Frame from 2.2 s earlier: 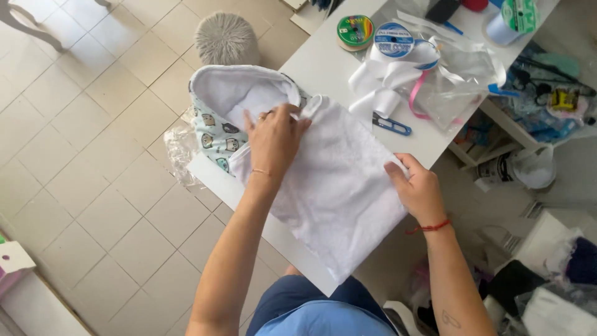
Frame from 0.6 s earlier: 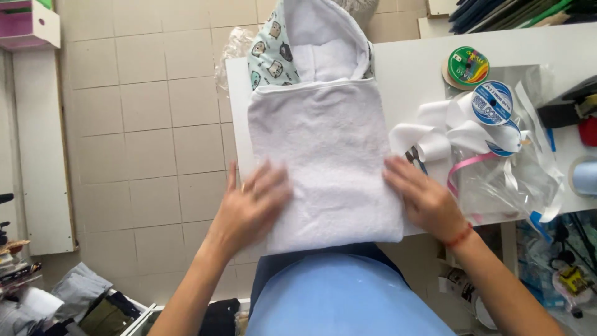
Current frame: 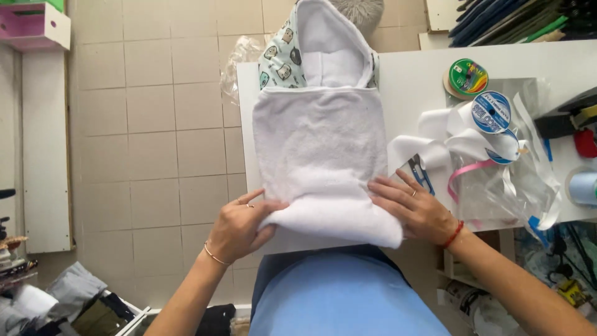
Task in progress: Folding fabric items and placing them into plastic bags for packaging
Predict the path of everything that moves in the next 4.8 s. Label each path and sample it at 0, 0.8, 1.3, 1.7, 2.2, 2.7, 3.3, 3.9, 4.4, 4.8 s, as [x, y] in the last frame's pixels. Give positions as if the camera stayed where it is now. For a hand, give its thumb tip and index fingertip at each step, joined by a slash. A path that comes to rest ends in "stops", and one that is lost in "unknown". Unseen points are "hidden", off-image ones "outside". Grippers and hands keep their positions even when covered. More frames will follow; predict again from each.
white hooded baby towel with cat-print hood: [322, 140] [321, 128] [322, 96] [321, 148] [321, 138] [319, 165] [322, 174] [317, 168] [320, 156] [312, 160]
left hand: [279, 224]/[282, 210] [272, 149]/[254, 144] [269, 151]/[251, 130] [248, 203]/[255, 177] [249, 183]/[266, 170] [244, 205]/[246, 210] [242, 192]/[240, 193] [242, 185]/[237, 173] [323, 173]/[301, 132] [240, 174]/[233, 162]
right hand: [381, 230]/[371, 200] [382, 128]/[385, 142] [383, 149]/[393, 116] [379, 186]/[386, 173] [394, 162]/[394, 155] [392, 199]/[404, 193] [398, 194]/[390, 193] [386, 197]/[391, 182] [316, 170]/[325, 131] [379, 162]/[383, 143]

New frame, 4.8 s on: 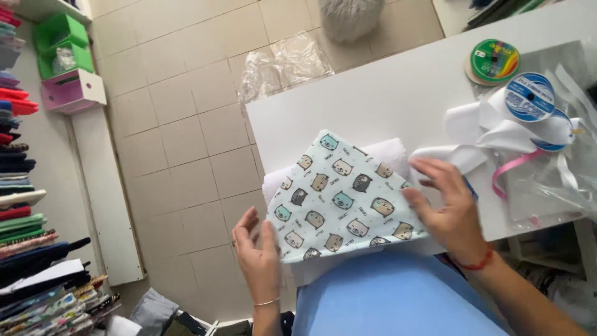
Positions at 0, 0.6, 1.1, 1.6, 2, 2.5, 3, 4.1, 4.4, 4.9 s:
white hooded baby towel with cat-print hood: [336, 199] [347, 198] [347, 194] [345, 195] [348, 195] [345, 198] [347, 204] [348, 199] [349, 199] [364, 202]
left hand: [270, 223]/[261, 211] [261, 211]/[279, 217] [266, 198]/[271, 197] [273, 195]/[275, 205] [269, 198]/[273, 200] [277, 231]/[290, 226] [278, 231]/[288, 217] [321, 254]/[295, 222] [314, 251]/[293, 227] [334, 258]/[291, 229]
right hand: [406, 191]/[407, 170] [416, 181]/[407, 179] [411, 163]/[409, 163] [406, 176]/[409, 167] [418, 160]/[408, 154] [411, 182]/[396, 180] [415, 208]/[407, 192] [409, 216]/[421, 166] [406, 222]/[422, 167] [415, 240]/[432, 192]

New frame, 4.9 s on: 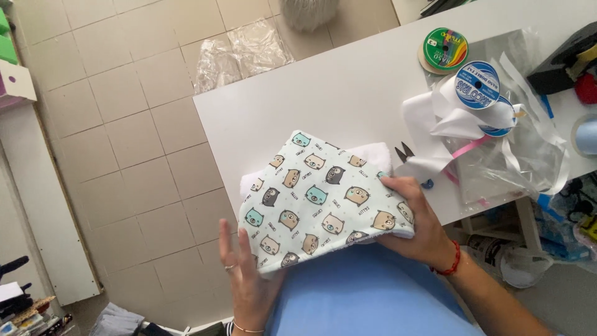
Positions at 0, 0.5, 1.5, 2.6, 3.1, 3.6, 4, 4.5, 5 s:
white hooded baby towel with cat-print hood: [322, 199] [269, 182] [293, 181] [285, 185] [291, 181] [288, 186] stops
wide white satin ribbon: [425, 145] [425, 145] [425, 145] [425, 145] [425, 145] [425, 145] [401, 138] [439, 175] [463, 296]
left hand: [296, 259]/[244, 234] [328, 221]/[340, 204] [242, 252]/[253, 243] [224, 231]/[220, 234] [282, 191]/[251, 164] [235, 214]/[193, 196] [297, 229]/[302, 216] [409, 242]/[426, 193] [397, 326]/[365, 315]
right hand: [375, 233]/[388, 183] [320, 178]/[328, 143] [374, 183]/[360, 177] [361, 175]/[365, 166] [289, 186]/[282, 155] [355, 191]/[345, 174] [413, 141]/[413, 119] [429, 180]/[421, 178] [498, 275]/[496, 257]

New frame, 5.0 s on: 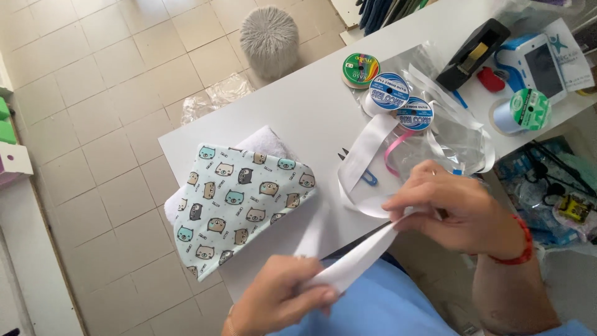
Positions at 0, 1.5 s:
wide white satin ribbon: [366, 247] [299, 222]
left hand: [328, 292]/[306, 293] [306, 217]/[299, 232]
right hand: [394, 226]/[384, 209] [339, 223]/[338, 211]

